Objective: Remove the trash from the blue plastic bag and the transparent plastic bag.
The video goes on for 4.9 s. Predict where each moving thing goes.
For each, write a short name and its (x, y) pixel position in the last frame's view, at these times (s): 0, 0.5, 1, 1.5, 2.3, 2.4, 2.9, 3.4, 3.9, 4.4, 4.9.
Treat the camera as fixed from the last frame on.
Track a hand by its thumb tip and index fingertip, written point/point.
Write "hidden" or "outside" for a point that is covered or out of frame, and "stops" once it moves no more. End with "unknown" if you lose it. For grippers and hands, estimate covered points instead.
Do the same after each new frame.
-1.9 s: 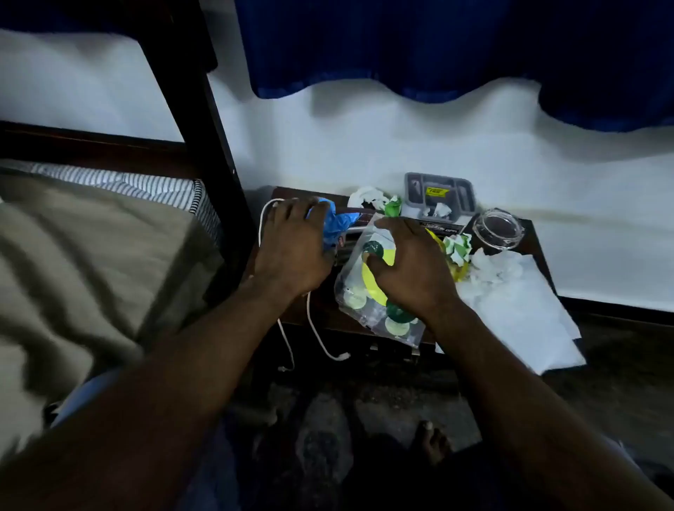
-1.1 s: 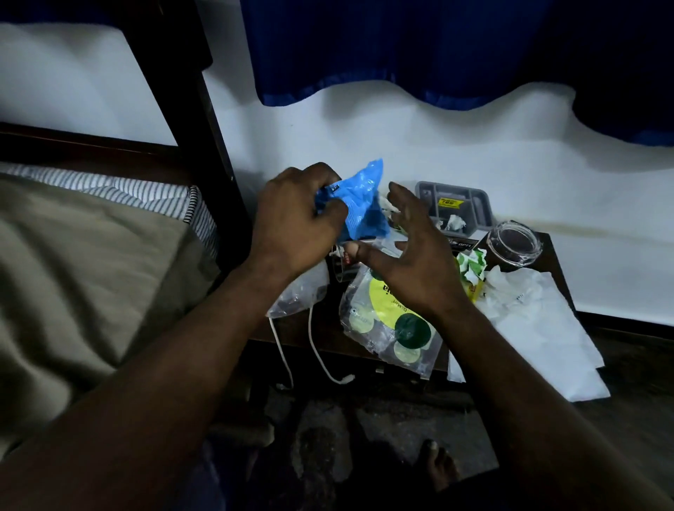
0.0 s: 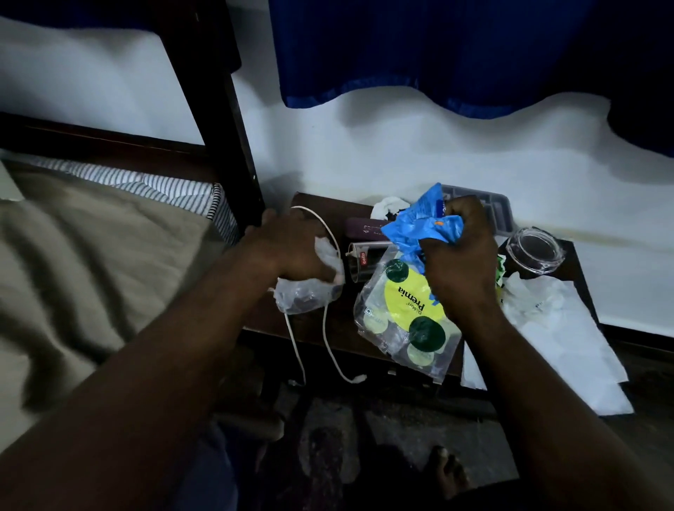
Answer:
blue plastic bag: (423, 225) (405, 242) (428, 244) (476, 258) (485, 289) (484, 289) (480, 287) (480, 285) (489, 283) (497, 283) (501, 286)
crumpled clear plastic bag: (312, 280) (323, 264) (351, 200) (383, 220) (359, 308) (356, 310) (363, 310) (365, 317) (370, 279) (381, 262) (398, 275)
clear pouch with yellow and green circles: (409, 308) (409, 308) (409, 308) (409, 308) (424, 304) (422, 303) (427, 309) (430, 311) (425, 267) (421, 223) (433, 235)
left hand: (346, 284)/(326, 240) (317, 231)/(317, 227) (327, 165)/(319, 197) (365, 208)/(360, 195) (400, 277)/(373, 247) (394, 278)/(366, 254) (393, 274)/(371, 262) (414, 284)/(376, 276) (399, 239)/(380, 232) (400, 164)/(366, 214) (391, 216)/(405, 200)
right hand: (429, 239)/(437, 219) (426, 256)/(402, 203) (446, 253)/(419, 219) (490, 243)/(477, 212) (480, 240)/(484, 255) (476, 239)/(482, 251) (469, 240)/(477, 237) (468, 238)/(476, 237) (481, 235)/(482, 236) (493, 232)/(495, 232) (485, 232)/(499, 239)

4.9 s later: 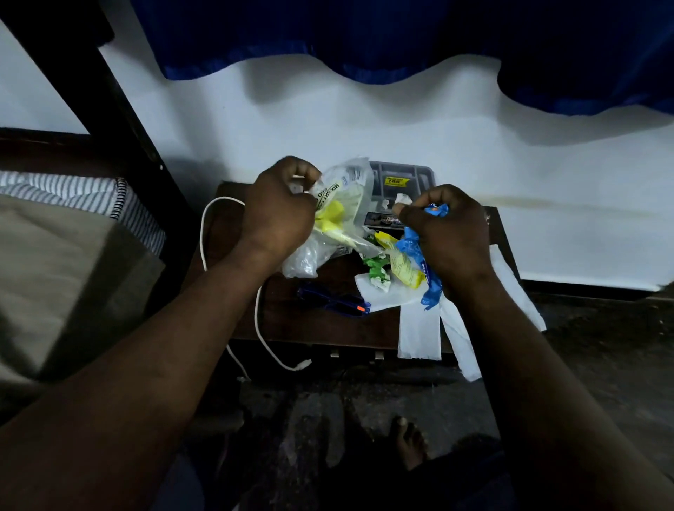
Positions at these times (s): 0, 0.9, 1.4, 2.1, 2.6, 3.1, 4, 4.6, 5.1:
blue plastic bag: (418, 256) (390, 281) (477, 317) (472, 275) (441, 274) (432, 302) (624, 408) outside outside
crumpled clear plastic bag: (306, 256) (329, 276) (343, 302) (353, 305) (363, 287) (400, 321) hidden hidden hidden
clear pouch with yellow and green circles: (339, 211) (360, 252) (380, 292) (392, 300) (401, 269) (421, 307) hidden hidden hidden
crumpled white tissue: (465, 263) (465, 263) (443, 262) (432, 234) (406, 223) (425, 240) (580, 343) outside (667, 502)
left hand: (305, 196)/(317, 177) (340, 215)/(350, 205) (387, 229)/(381, 240) (409, 239)/(398, 242) (417, 190)/(395, 219) (477, 229)/(433, 260) outside/(671, 366) outside outside
right hand: (399, 203)/(412, 209) (372, 234)/(369, 218) (450, 281)/(438, 261) (450, 234)/(469, 227) (435, 225)/(425, 235) (458, 202)/(426, 218) outside/(612, 313) outside outside

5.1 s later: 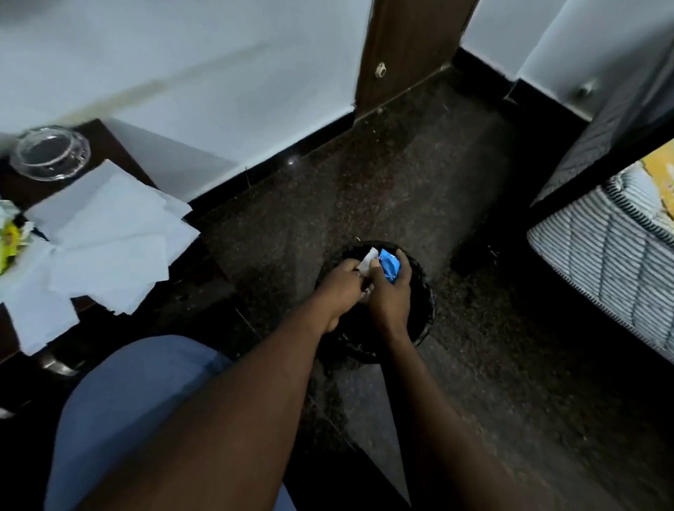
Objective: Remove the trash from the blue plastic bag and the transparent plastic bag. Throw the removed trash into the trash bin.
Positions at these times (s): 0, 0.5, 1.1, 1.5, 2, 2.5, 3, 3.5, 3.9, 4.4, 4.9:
blue plastic bag: (389, 264) (387, 285) (353, 285) (337, 273) stops
crumpled white tissue: (368, 262) (365, 285) hidden hidden hidden hidden hidden hidden hidden hidden hidden
yellow snack wrapper: (8, 242) (8, 242) (8, 242) (8, 242) (8, 242) (8, 242) (8, 242) (8, 242) (8, 242) outside outside
left hand: (367, 270)/(374, 271) (367, 300)/(363, 286) (318, 283)/(309, 284) (298, 269)/(291, 250) (310, 289)/(314, 268) (88, 300)/(105, 251) outside outside outside outside outside
right hand: (375, 260)/(397, 250) (372, 287)/(385, 269) (342, 287)/(374, 275) (326, 288)/(337, 271) (320, 281)/(327, 264) (117, 274)/(107, 259) outside outside outside outside outside

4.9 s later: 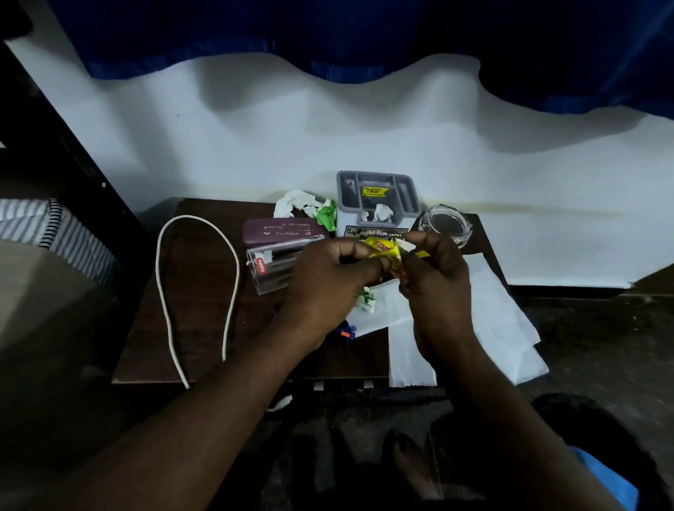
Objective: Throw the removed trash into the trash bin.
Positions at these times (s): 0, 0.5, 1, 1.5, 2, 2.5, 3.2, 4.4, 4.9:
yellow snack wrapper: (385, 251) (370, 262) (354, 270) (353, 268) (356, 264) (347, 271) (349, 280) (365, 267) (359, 273)
small green paper scrap: (326, 215) (326, 215) (326, 215) (330, 210) (320, 203) (357, 227) (352, 240) (365, 250) hidden
crumpled white paper: (297, 203) (297, 203) (297, 203) (297, 203) (297, 203) (297, 203) (303, 201) (383, 232) (371, 233)
left hand: (386, 259)/(384, 264) (361, 267)/(360, 254) (330, 240)/(338, 221) (331, 221)/(325, 228) (310, 195)/(315, 195) (345, 232)/(350, 218) (309, 198)/(291, 212) (379, 233)/(380, 220) (336, 208)/(342, 217)
right hand: (405, 256)/(404, 241) (372, 240)/(363, 254) (366, 255)/(354, 255) (366, 250)/(357, 251) (366, 245)/(359, 245) (347, 208)/(341, 217) (340, 238)/(357, 235) (403, 200)/(361, 217) (370, 214)/(357, 233)

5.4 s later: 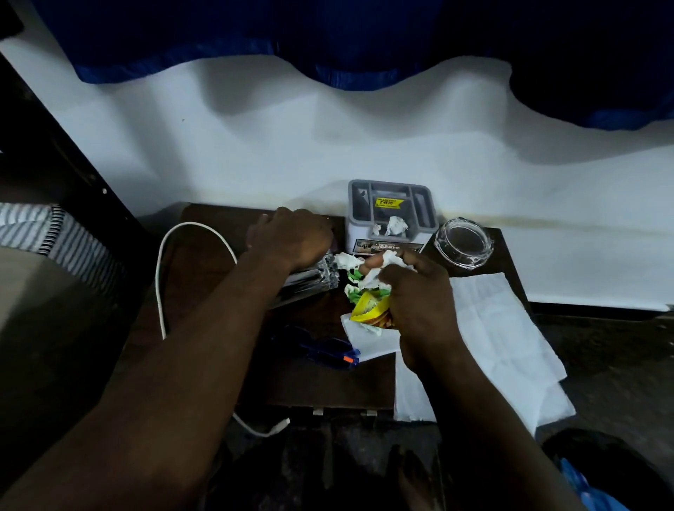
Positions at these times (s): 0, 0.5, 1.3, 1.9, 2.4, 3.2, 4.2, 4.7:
yellow snack wrapper: (371, 308) (390, 308) (418, 287) (411, 298) (409, 299) (398, 293) (360, 324) (346, 326)
crumpled white paper: (385, 264) (411, 263) (435, 272) hidden hidden hidden (374, 275) (355, 279)
small white paper wad: (348, 260) (348, 260) (356, 259) (363, 258) (364, 262) hidden hidden hidden
left hand: (326, 235)/(325, 235) (331, 234)/(320, 233) (364, 222)/(367, 226) (337, 253)/(332, 239) (339, 257)/(336, 242) (302, 222)/(290, 253) (242, 256)/(232, 254) (248, 274)/(262, 259)
right hand: (381, 273)/(362, 265) (404, 272)/(382, 270) (431, 257)/(418, 250) (427, 221)/(411, 257) (419, 224)/(407, 257) (402, 223)/(401, 263) (339, 269)/(341, 272) (325, 278)/(326, 275)

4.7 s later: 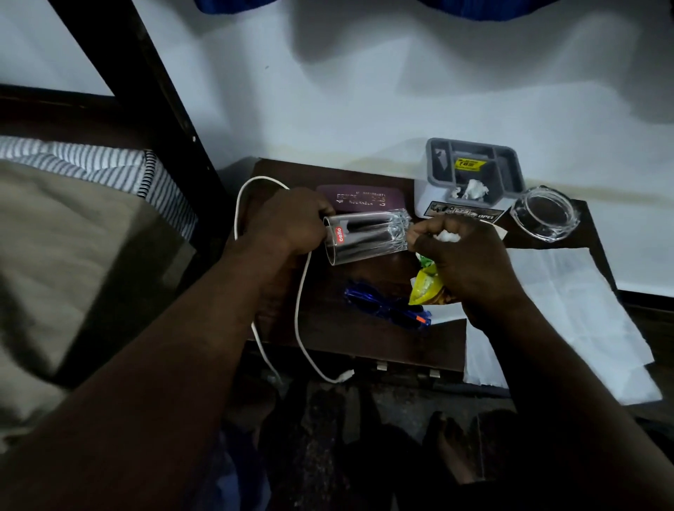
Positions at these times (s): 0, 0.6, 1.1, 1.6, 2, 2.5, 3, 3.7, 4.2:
yellow snack wrapper: (427, 286) (423, 286) (422, 287) (424, 286) (441, 277) (502, 250) (506, 254) (511, 260) (511, 259)
crumpled green and white paper strip: (451, 270) (451, 270) (451, 270) (451, 270) (451, 270) (451, 270) (454, 275) (458, 284) (444, 248)
left hand: (323, 229)/(335, 217) (315, 224)/(331, 220) (320, 227)/(338, 221) (325, 191)/(317, 199) (375, 160)/(359, 196) (498, 230)/(480, 253) (486, 231)/(483, 236) (465, 262)/(450, 260) (450, 285)/(438, 274)
right hand: (408, 236)/(408, 233) (402, 235)/(402, 235) (404, 234)/(404, 234) (409, 232)/(409, 232) (449, 182)/(438, 236) (559, 195)/(541, 207) (487, 204)/(463, 226) (534, 224)/(515, 217) (522, 222)/(515, 217)

